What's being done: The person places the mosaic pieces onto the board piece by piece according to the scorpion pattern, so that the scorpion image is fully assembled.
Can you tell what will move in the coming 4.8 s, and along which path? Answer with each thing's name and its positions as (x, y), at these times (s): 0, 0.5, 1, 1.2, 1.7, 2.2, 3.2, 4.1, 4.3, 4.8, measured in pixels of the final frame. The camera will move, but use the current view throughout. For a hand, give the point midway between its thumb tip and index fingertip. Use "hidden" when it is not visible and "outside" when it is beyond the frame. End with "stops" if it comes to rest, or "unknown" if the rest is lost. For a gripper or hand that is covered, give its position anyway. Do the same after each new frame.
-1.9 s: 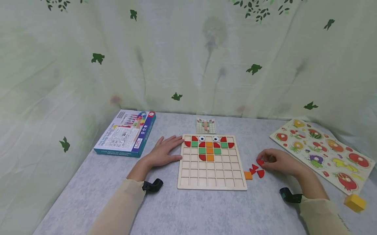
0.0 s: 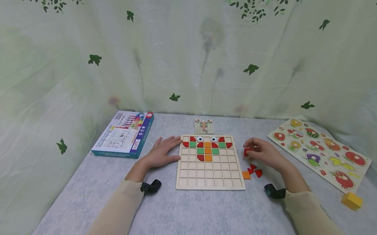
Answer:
red quarter-circle mosaic piece: (246, 151) (236, 150) (225, 152) (223, 153) (218, 157) stops
right hand: (238, 150) (228, 149) (217, 150) (215, 150) (212, 154) (210, 156) (210, 156) (218, 154) (224, 156) (235, 160)

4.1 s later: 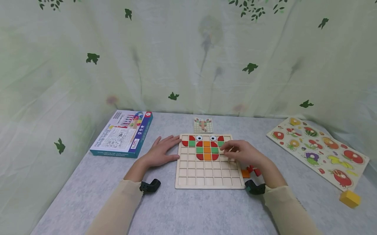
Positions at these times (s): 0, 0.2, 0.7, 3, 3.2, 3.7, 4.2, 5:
orange square mosaic piece: (246, 174) (246, 174) (246, 174) (239, 153) (235, 152) (227, 150) (217, 156) (210, 162)
right hand: (217, 153) (224, 155) (234, 159) (232, 155) (229, 153) (220, 151) (211, 158) (203, 164)

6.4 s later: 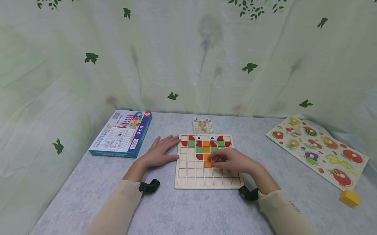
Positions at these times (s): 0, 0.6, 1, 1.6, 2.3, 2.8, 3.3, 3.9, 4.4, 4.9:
red quarter-circle mosaic piece: (258, 171) (258, 171) (258, 171) (258, 172) (253, 167) (245, 157) (246, 156) (242, 153) (237, 152) (226, 156)
red triangle mosaic piece: (252, 165) (252, 165) (252, 165) (252, 165) (250, 162) (241, 154) stops
right hand: (205, 164) (223, 160) (234, 158) (245, 163) (245, 160) (240, 154) (238, 157) (235, 155) (229, 154) (218, 156)

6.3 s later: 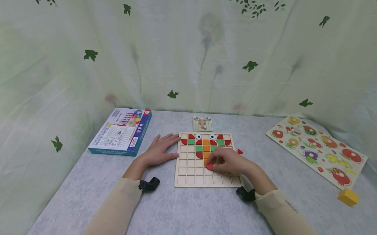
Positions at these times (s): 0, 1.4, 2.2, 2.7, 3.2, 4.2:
right hand: (203, 167) (207, 163) (226, 151) (234, 149) stops

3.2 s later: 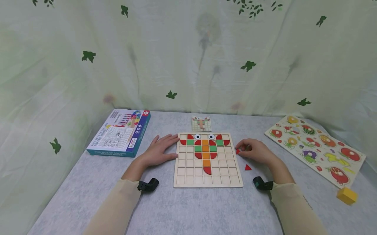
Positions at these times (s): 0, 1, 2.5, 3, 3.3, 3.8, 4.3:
red triangle mosaic piece: (238, 151) (238, 150) (221, 162) (216, 170) stops
right hand: (232, 151) (232, 151) (214, 163) (210, 170) (209, 171) (209, 171) (218, 164)

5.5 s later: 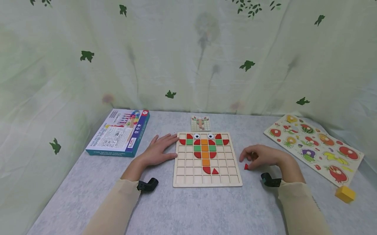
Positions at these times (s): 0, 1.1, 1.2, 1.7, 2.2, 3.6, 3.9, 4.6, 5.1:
red triangle mosaic piece: (246, 167) (237, 157) (235, 157) (227, 163) (220, 171) (216, 178) stops
right hand: (239, 165) (231, 157) (228, 157) (219, 163) (213, 172) (209, 179) (210, 178) (210, 171) unknown

